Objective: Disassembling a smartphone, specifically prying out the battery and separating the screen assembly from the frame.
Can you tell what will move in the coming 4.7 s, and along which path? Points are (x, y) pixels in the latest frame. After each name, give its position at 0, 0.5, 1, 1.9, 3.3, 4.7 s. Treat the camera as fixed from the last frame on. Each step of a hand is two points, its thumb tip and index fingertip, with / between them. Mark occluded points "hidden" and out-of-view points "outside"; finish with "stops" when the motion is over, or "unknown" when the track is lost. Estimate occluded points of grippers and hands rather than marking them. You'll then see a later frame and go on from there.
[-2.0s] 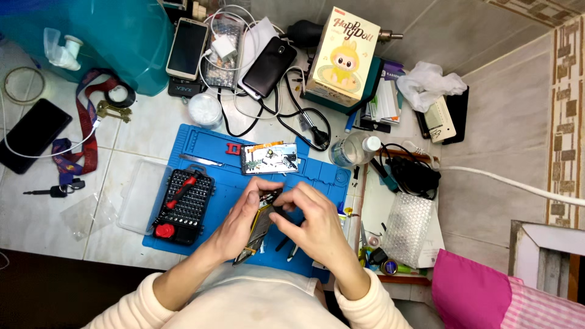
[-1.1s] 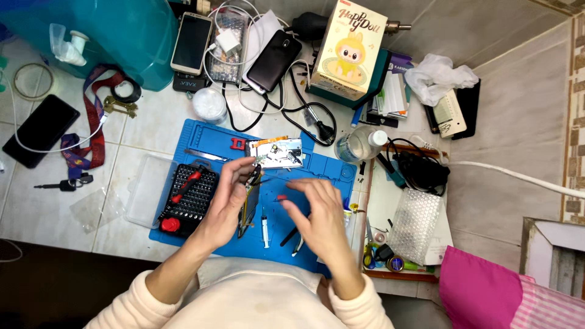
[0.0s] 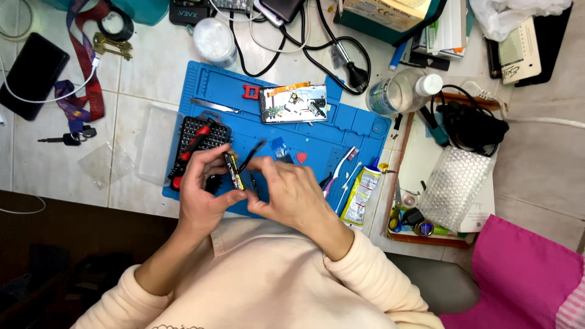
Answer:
opened smartphone with yellow-edged battery: (239, 175) (242, 180) (255, 192) (253, 195) (267, 194) (270, 194)
left hand: (248, 198)/(223, 147) (256, 204)/(226, 153) (270, 220)/(242, 170) (260, 220)/(249, 192) (273, 226)/(264, 205) (275, 219)/(256, 178)
right hand: (250, 192)/(249, 165) (252, 196)/(253, 174) (268, 189)/(266, 175) (265, 195)/(269, 183) (270, 215)/(264, 170) (279, 215)/(271, 165)

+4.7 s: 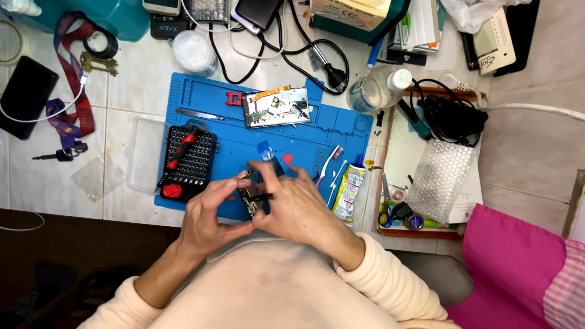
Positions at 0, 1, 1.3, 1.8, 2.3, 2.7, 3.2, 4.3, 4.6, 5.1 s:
opened smartphone with yellow-edged battery: (252, 195) (251, 193) (254, 194) (255, 192) (258, 192) (245, 181) (261, 196) (271, 177) (270, 176) (267, 183)
left hand: (259, 219)/(235, 179) (260, 219)/(253, 194) (261, 219)/(255, 195) (259, 214)/(251, 168) (257, 208)/(262, 168) (236, 200)/(244, 155) (235, 215)/(257, 147) (273, 189)/(253, 160) (278, 191)/(259, 155) (275, 187)/(252, 160)
right hand: (263, 215)/(252, 167) (255, 212)/(253, 173) (262, 213)/(265, 147) (265, 210)/(266, 147) (259, 212)/(263, 161) (253, 203)/(257, 168) (289, 167)/(249, 187) (288, 189)/(274, 160) (294, 189)/(271, 168) (288, 182)/(275, 161)

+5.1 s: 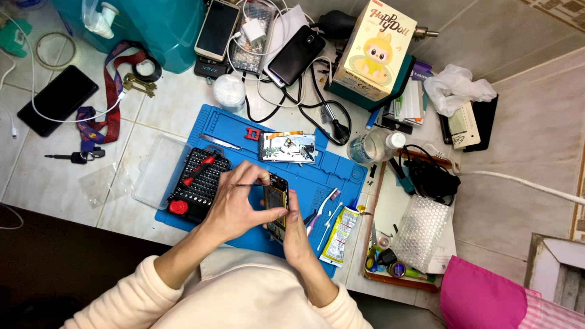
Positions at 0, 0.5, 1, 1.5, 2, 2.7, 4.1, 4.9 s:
opened smartphone with yellow-edged battery: (276, 208) (270, 212) (251, 232) (221, 209) (197, 198) (200, 187) (245, 179) (237, 172)
thin metal pry tool: (220, 142) (220, 142) (220, 142) (220, 142) (216, 138) (223, 151) (249, 208) (251, 201)
left hand: (284, 213)/(268, 185) (266, 197)/(262, 173) (246, 206)/(246, 199) (186, 174)/(242, 178) (169, 156)/(224, 161) (165, 152)/(222, 163) (217, 186)/(230, 152) (237, 195)/(220, 147)
right hand: (297, 210)/(282, 191) (294, 197)/(266, 194) (259, 224)/(253, 225) (261, 169)/(262, 189) (219, 145)/(225, 138) (219, 137)/(226, 133) (249, 210)/(253, 216) (247, 198)/(249, 200)

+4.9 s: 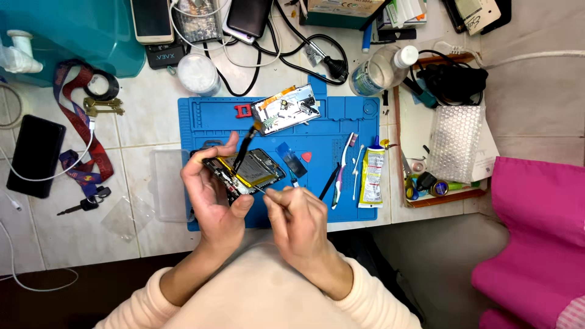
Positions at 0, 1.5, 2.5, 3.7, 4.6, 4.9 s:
opened smartphone with yellow-edged battery: (245, 174) (250, 172) (253, 175) (257, 175) stops
thin metal pry tool: (271, 196) (272, 191) (276, 192) (284, 196) (297, 213) (296, 213)
left hand: (255, 200)/(215, 153) (238, 186)/(221, 145) (255, 177)/(221, 131) (257, 183)/(211, 130) (247, 181)/(206, 130) (248, 185)/(207, 132)
right hand: (267, 196)/(270, 196) (272, 196)/(276, 195) (272, 195)/(276, 195) (279, 199)/(286, 197) (296, 220)/(306, 228) (296, 221)/(306, 229)

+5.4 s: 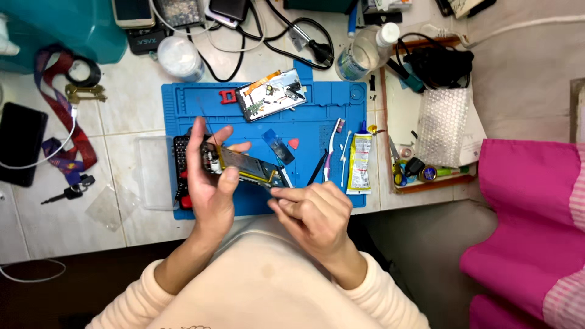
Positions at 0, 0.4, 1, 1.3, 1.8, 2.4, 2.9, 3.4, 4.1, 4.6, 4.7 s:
opened smartphone with yellow-edged battery: (241, 166) (249, 172) (253, 172) (252, 175) (252, 170) (249, 170) (253, 170) (256, 168) (256, 168) (260, 168) (261, 169)
thin metal pry tool: (273, 195) (277, 192) (286, 189) (282, 190) (283, 182) (283, 188) (283, 187) (278, 181) (278, 181) (272, 184) (270, 185)
left hand: (234, 171)/(197, 121) (248, 176)/(203, 132) (257, 172)/(208, 137) (258, 177)/(213, 146) (255, 172)/(221, 140) (246, 170)/(214, 142) (252, 170)/(219, 140) (258, 173)/(231, 139) (255, 176)/(225, 141) (256, 182)/(228, 145) (257, 184)/(229, 147)
right hand: (271, 199)/(281, 209) (273, 194)/(283, 203) (280, 194)/(286, 195) (276, 193)/(281, 194) (275, 181)/(280, 182) (277, 187)/(282, 190) (275, 184)/(281, 187) (269, 176)/(274, 178) (270, 169)/(278, 179) (273, 190)/(277, 195) (269, 189)/(273, 194)

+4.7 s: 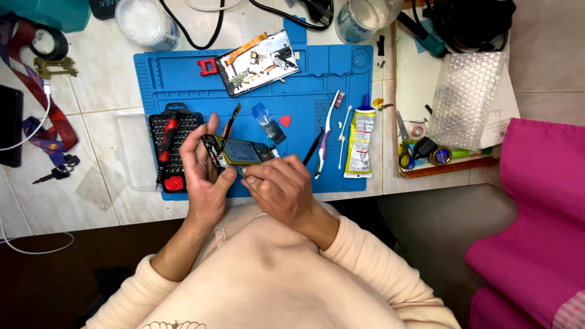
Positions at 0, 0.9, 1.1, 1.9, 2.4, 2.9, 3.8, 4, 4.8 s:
opened smartphone with yellow-edged battery: (239, 153) (239, 153) (238, 153) (234, 156) (244, 163) (257, 167) (257, 174) (251, 166) (251, 176)
thin metal pry tool: (246, 173) (244, 173) (244, 172) (302, 173) (296, 194) (303, 186) (339, 162) (334, 154) (314, 173)
left hand: (234, 170)/(203, 128) (241, 177)/(202, 135) (241, 174)/(202, 134) (241, 168)/(200, 129) (227, 173)/(200, 134) (237, 180)/(225, 137) (210, 148)/(246, 116) (210, 134)/(243, 101) (192, 149)/(240, 108)
right hand: (245, 178)/(250, 182) (244, 178)/(250, 182) (243, 175)/(251, 181) (300, 173)/(309, 179) (284, 195)/(295, 202) (292, 181)/(300, 185) (350, 163)/(351, 162) (345, 153)/(346, 156) (325, 169)/(329, 177)

